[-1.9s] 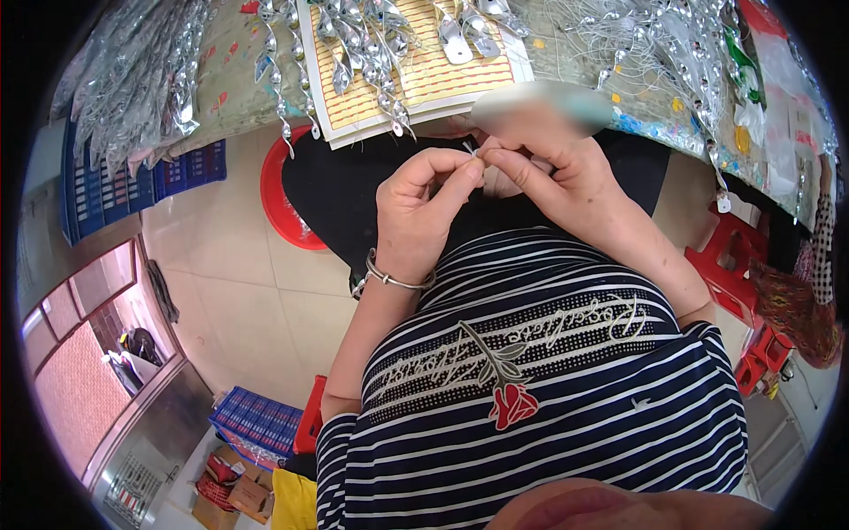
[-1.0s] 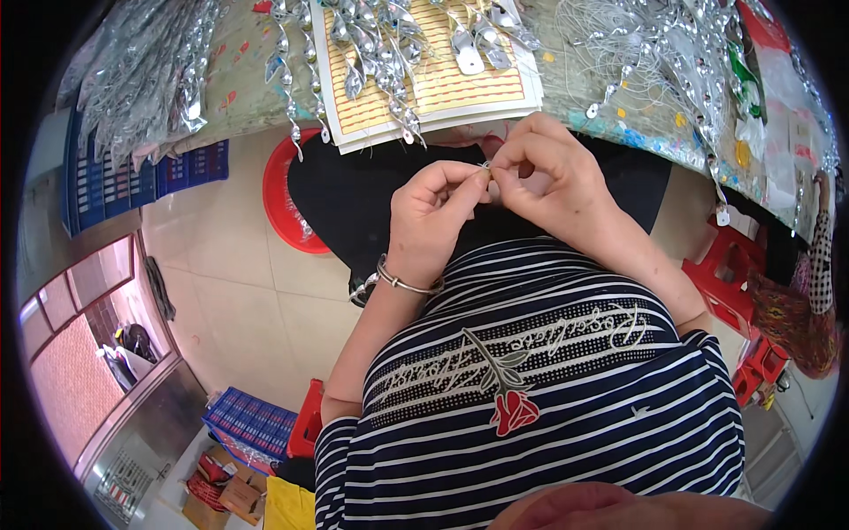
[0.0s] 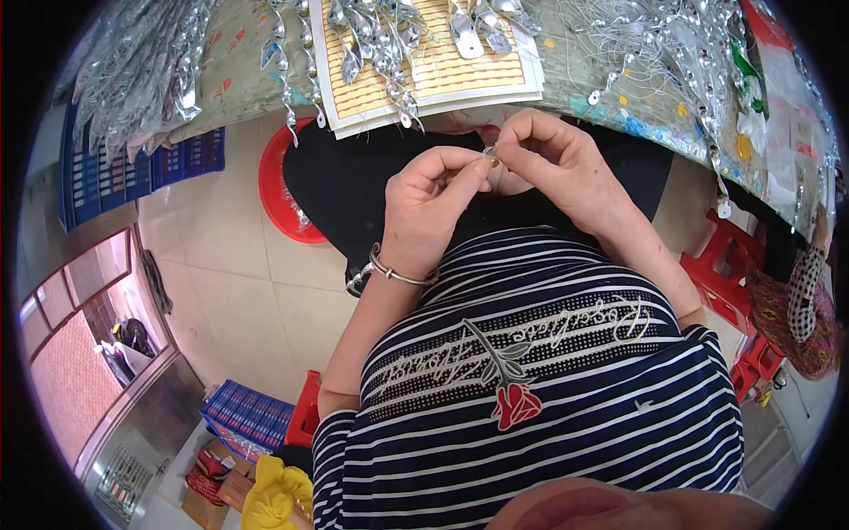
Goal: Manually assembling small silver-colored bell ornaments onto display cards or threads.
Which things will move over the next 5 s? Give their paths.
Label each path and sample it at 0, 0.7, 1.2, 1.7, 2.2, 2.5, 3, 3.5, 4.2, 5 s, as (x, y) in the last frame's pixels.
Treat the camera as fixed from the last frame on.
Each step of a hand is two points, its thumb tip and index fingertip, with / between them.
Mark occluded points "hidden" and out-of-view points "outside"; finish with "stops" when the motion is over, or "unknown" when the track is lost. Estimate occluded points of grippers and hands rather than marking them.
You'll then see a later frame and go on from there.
silver spiral ornament: (361, 276) (366, 274) (358, 290) (341, 300) (342, 291) (338, 287) (339, 284) (339, 299) (287, 29) outside
thin silver string: (490, 154) (494, 160) (488, 161) (508, 162) (525, 167) (532, 144) (493, 195) (512, 160) hidden hidden
left hand: (479, 168)/(484, 163) (487, 170)/(490, 160) (482, 168)/(483, 166) (493, 170)/(499, 163) (505, 185)/(512, 181) (491, 192)/(498, 187) (477, 207)/(482, 203) (470, 219)/(479, 195) (323, 126)/(333, 121) (309, 74)/(303, 46)
right hand: (504, 154)/(502, 156) (506, 153)/(502, 150) (505, 164)/(505, 159) (520, 136)/(515, 148) (549, 122)/(551, 134) (583, 72)/(583, 89) (510, 193)/(511, 189) (556, 125)/(559, 130) (579, 73)/(567, 65) (662, 22)/outside

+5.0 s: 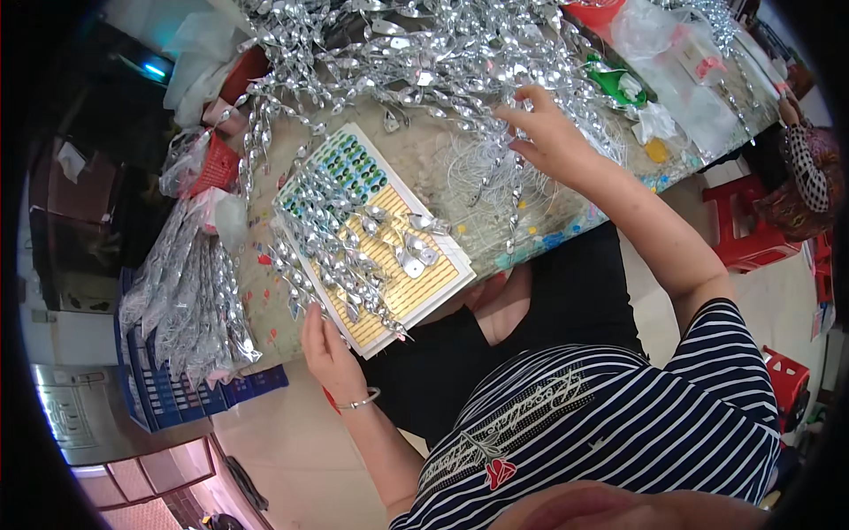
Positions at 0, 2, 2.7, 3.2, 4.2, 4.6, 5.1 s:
silver spiral ornament: (501, 127) (476, 348) (441, 335) (412, 324) (359, 339) (344, 347) (389, 334)
left hand: (327, 325)/(315, 305) (475, 364)/(474, 335) (447, 351)/(446, 327) (427, 329)/(429, 321) (377, 339)/(382, 337) (363, 346)/(368, 344) (408, 338)/(412, 333)
right hand: (518, 137)/(500, 113) (433, 145)/(443, 138) (425, 224)/(429, 227) (436, 324)/(441, 325) (466, 227)/(465, 227) (482, 118)/(484, 117) (440, 334)/(433, 328)

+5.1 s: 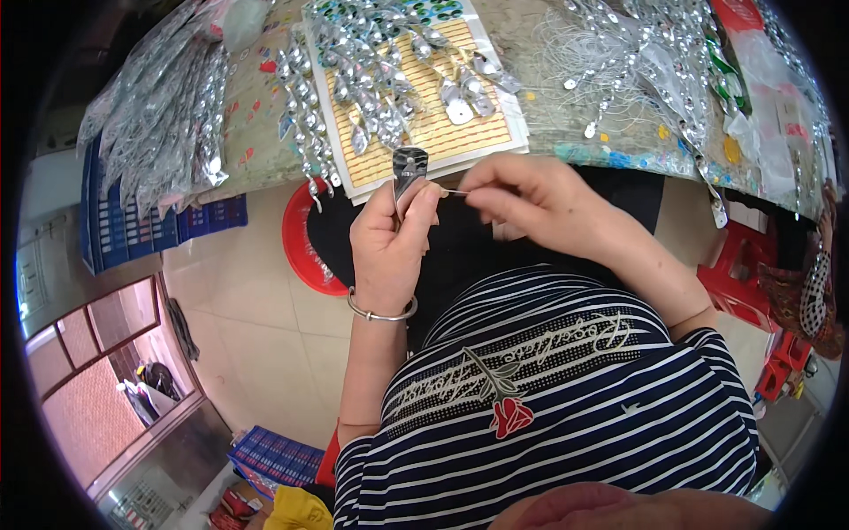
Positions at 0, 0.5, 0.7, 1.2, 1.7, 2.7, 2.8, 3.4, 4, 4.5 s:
silver spiral ornament: (409, 179) (437, 166) (437, 171) (440, 172) (438, 172) (463, 179) (463, 179) (459, 234) (461, 246) (442, 267)
thin silver string: (455, 192) (469, 166) (466, 157) (470, 155) (469, 155) (473, 172) (473, 174) (461, 197) (450, 217) (494, 218)
left hand: (433, 191)/(437, 188) (443, 195)/(432, 152) (450, 200)/(432, 154) (450, 201)/(436, 160) (446, 199)/(439, 164) (466, 221)/(457, 170) (466, 221)/(458, 172) (454, 223)/(462, 208) (465, 235)/(469, 229) (444, 253)/(449, 246)
right hand: (479, 199)/(469, 190) (497, 168)/(492, 165) (493, 163)/(490, 153) (494, 158)/(492, 150) (494, 164)/(491, 154) (487, 178)/(481, 156) (487, 179)/(481, 157) (463, 208)/(451, 214) (464, 216)/(455, 216) (546, 190)/(545, 185)

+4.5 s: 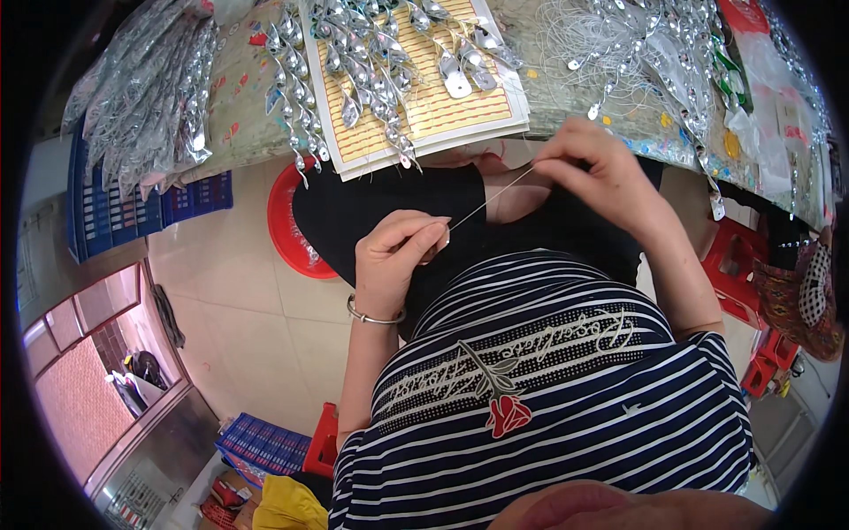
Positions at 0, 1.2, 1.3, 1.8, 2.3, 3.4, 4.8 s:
silver spiral ornament: (435, 246) (361, 308) (361, 308) (364, 306) (360, 307) stops
thin silver string: (492, 196) (502, 171) (502, 172) (509, 164) (482, 194) (477, 173) (481, 183)
left hand: (438, 232)/(443, 224) (467, 213)/(472, 209) (468, 214)/(473, 210) (473, 220)/(478, 216) (467, 200)/(477, 193) (460, 186)/(470, 182) (460, 196)/(471, 194)
right hand: (549, 169)/(547, 164) (535, 136)/(536, 134) (536, 135)/(536, 132) (541, 114)/(524, 116) (493, 171)/(483, 174) (490, 160)/(475, 161) (489, 174)/(481, 180)

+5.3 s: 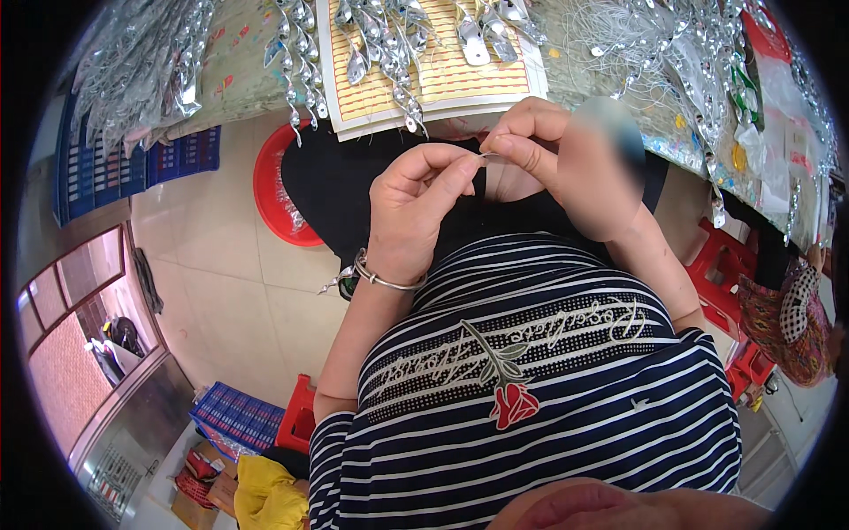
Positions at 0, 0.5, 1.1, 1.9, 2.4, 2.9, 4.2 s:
thin silver string: (490, 155) (490, 156) (506, 150) (468, 141) (476, 152) (477, 159) (475, 152)
right hand: (502, 145)/(491, 151) (505, 159)/(487, 144) (537, 132)/(526, 145) (493, 179)/(488, 170) (500, 156)/(501, 154) (483, 148)/(478, 150) (493, 156)/(495, 147)

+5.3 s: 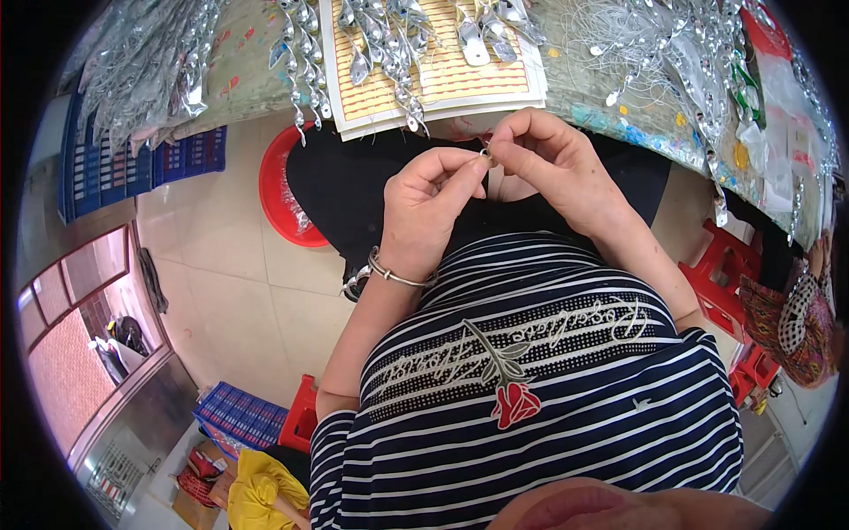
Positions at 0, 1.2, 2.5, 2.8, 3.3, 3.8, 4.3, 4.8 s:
silver spiral ornament: (361, 274) (355, 283) (470, 204) (412, 147) (287, 10) (296, 29) stops
thin silver string: (486, 154) (512, 176) (558, 139) (438, 87) outside hidden hidden hidden
left hand: (479, 168)/(486, 164) (495, 197)/(503, 196) (424, 247)/(429, 240) (389, 209)/(398, 203) (296, 50)/(296, 35) (294, 93)/(292, 76) (342, 200)/(348, 182) (383, 212)/(392, 198)
right hand: (497, 153)/(495, 150) (528, 113)/(526, 120) (680, 45)/(669, 49) (620, 50)/(602, 49) (575, 110)/(555, 102) (579, 83)/(561, 87) outside outside

